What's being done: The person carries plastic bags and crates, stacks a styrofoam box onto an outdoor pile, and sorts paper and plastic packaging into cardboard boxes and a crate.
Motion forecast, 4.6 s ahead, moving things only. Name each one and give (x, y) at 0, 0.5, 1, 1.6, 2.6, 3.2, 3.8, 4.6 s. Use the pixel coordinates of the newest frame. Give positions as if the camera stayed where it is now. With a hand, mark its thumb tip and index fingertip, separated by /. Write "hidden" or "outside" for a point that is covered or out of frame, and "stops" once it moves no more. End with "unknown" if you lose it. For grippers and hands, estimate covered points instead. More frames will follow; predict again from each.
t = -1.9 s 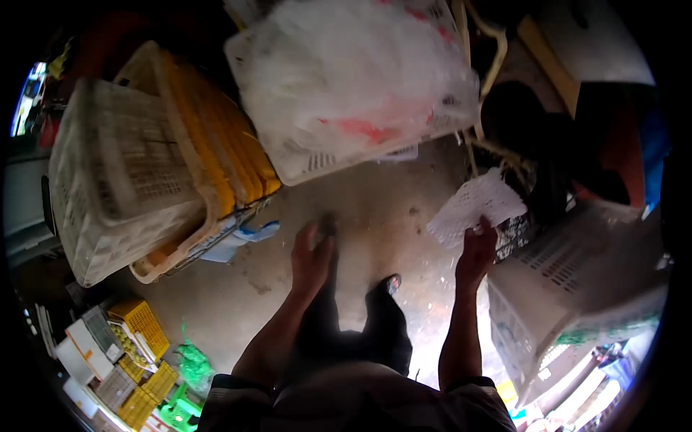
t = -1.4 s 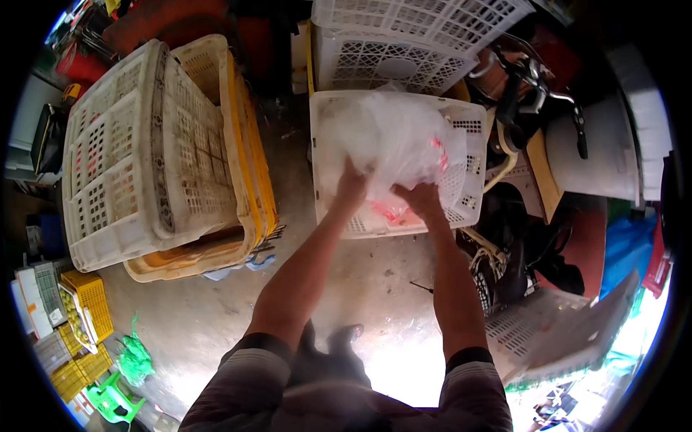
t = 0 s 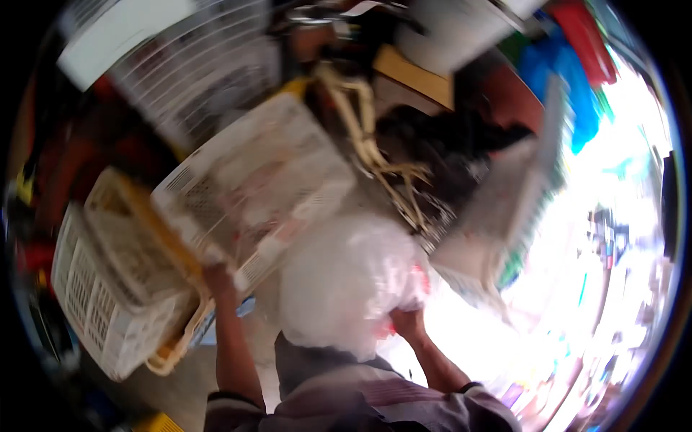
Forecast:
bundle of white plastic bags: (351, 283) (420, 337) (473, 363) (512, 361) (555, 349) (556, 366) (543, 357) (543, 357)
white plastic crate with orange label: (255, 189) (305, 251) (360, 308) (455, 327) (529, 313) (550, 321) (560, 306) (570, 316)
left hand: (224, 268)/(224, 268) (281, 331)/(266, 327) (355, 359)/(344, 352) (461, 348)/(448, 349) (535, 327)/(528, 326) (556, 335)/(551, 334) (562, 326)/(558, 323) (571, 322)/(570, 317)
right hand: (393, 301)/(394, 287) (440, 366)/(442, 362) (485, 387)/(485, 385) (522, 380)/(522, 380) (568, 361)/(564, 362) (567, 370)/(566, 370) (551, 355)/(549, 356) (566, 337)/(562, 337)

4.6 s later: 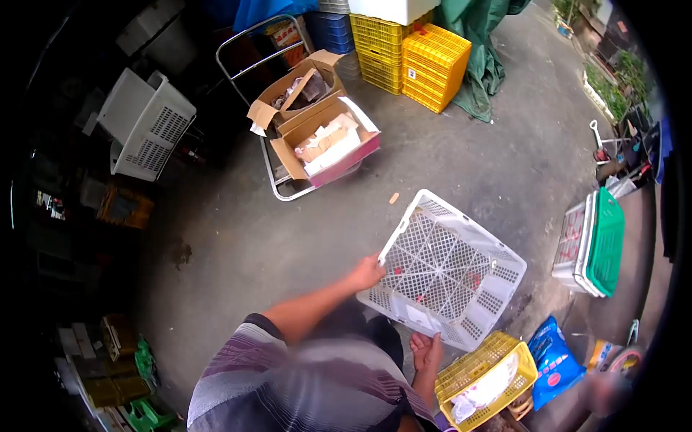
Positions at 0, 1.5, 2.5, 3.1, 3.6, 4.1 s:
white plastic crate with orange label: (441, 268) (153, 310) (129, 287) (78, 223) (78, 170) (80, 161)
left hand: (381, 268)/(382, 253) (155, 335)/(158, 339) (127, 298)/(133, 302) (78, 234)/(80, 238) (74, 199)/(75, 199) (69, 184)/(70, 184)
right hand: (440, 334)/(428, 331) (190, 197)/(197, 198) (133, 204)/(137, 205) (114, 189)/(116, 189) (88, 155)/(90, 153) (88, 123)/(90, 119)

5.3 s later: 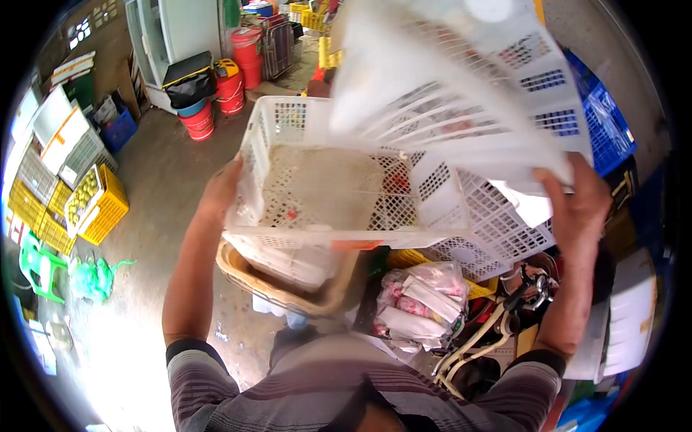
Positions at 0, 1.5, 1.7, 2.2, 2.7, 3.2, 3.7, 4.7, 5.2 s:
white plastic crate with orange label: (341, 178) (378, 222) (373, 227) (398, 231) (530, 216) (572, 217) (593, 261) (536, 413) hidden
white plastic crate with round white spot: (460, 92) (383, 170) (381, 173) (406, 177) (524, 172) (577, 185) (597, 234) (561, 414) hidden
shallow white styrofoam box: (528, 203) (521, 177) (517, 173) (540, 190) (594, 275) (539, 331) (484, 369) outside outside
pile of newspapers and flyers: hidden (532, 146) (531, 143) (563, 160) (622, 259) (558, 329) (496, 371) outside outside
left hand: (239, 157)/(255, 164) (253, 173)/(261, 163) (258, 176)/(262, 166) (271, 190)/(284, 177) (381, 120)/(387, 119) (535, 118)/(515, 110) (541, 223)/(532, 218) outside outside
right hand: (541, 170)/(556, 158) (555, 195)/(544, 195) (549, 184)/(540, 188) (573, 207)/(564, 203) (602, 326)/(600, 316) (532, 378)/(521, 381) (455, 416)/(459, 414) outside outside

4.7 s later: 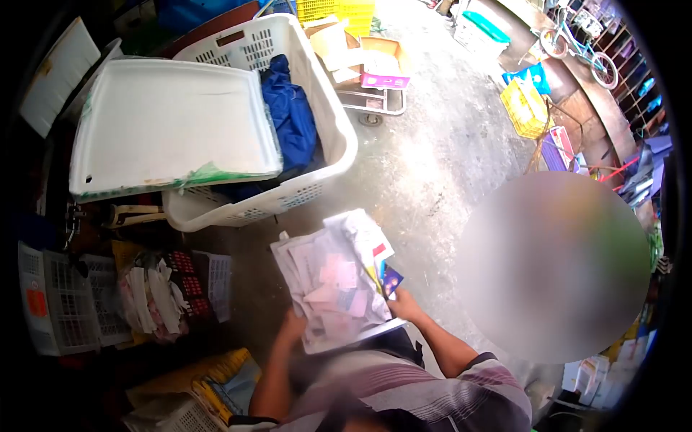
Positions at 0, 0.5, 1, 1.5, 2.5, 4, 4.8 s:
shallow white styrofoam box: (337, 286) (445, 174) (445, 90) (423, 42) (390, 31) (411, 36) (408, 34)
pile of newspapers and flyers: (337, 276) (456, 151) (452, 63) (421, 28) outside (391, 3) (386, 0)
flat tan cardboard sheet: (328, 43) (328, 43) (328, 43) (328, 43) (321, 39) (376, 41) (376, 37)
left hand: (312, 315)/(305, 304) (422, 178)/(416, 169) (423, 84)/(420, 81) (408, 48)/(402, 47) (332, 44)/(324, 43) (367, 40)/(364, 43) (339, 31)/(339, 34)
right hand: (387, 301)/(387, 293) (491, 204)/(479, 204) (487, 118)/(484, 120) (440, 58)/(436, 51) (401, 31)/(400, 28) (419, 33)/(422, 33) (417, 31)/(420, 31)

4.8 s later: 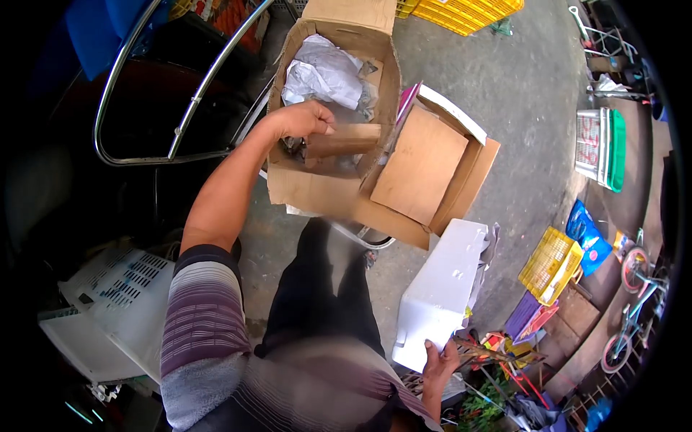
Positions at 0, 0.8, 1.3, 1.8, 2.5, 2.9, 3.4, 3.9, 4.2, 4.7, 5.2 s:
shallow white styrofoam box: (443, 292) (459, 314) (418, 184) (336, 111) (370, 93) (424, 108) (435, 201) (491, 257) (507, 274) (522, 292) (519, 304)
pile of newspapers and flyers: (484, 259) (502, 319) (618, 241) (167, 129) (118, 130) (118, 130) (118, 130) (324, 95) (331, 97) (342, 100) (342, 100)
small stained brown cardboard piece: (343, 141) (408, 165) stops
left hand: (329, 133)/(333, 133) (413, 234)/(412, 218) (323, 179)/(339, 182) (288, 131)/(273, 112) (310, 146)/(276, 101) (372, 248)/(355, 155) (365, 189)/(368, 156) (326, 160)/(325, 150) (326, 164)/(325, 159) (337, 166)/(332, 156) (416, 246)/(407, 238)
right hand: (429, 345)/(436, 342) (444, 354)/(452, 351) (402, 323)/(421, 295) (399, 194)/(396, 192) (428, 203)/(440, 182) (460, 238)/(451, 216) unknown

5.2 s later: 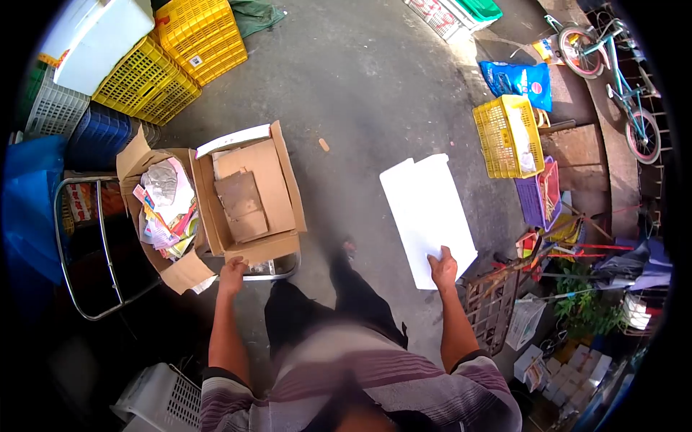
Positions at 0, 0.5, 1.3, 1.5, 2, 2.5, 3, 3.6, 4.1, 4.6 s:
shallow white styrofoam box: (428, 221) (440, 182) (425, 40) outside outside outside outside hidden hidden hidden
left hand: (244, 262)/(242, 260) (278, 249)/(281, 253) (275, 36)/(274, 43) (291, 12)/(292, 18) outside outside outside outside outside outside
right hand: (431, 256)/(441, 248) (451, 202)/(461, 197) (434, 46)/(442, 53) outside/(428, 0) outside outside outside unknown

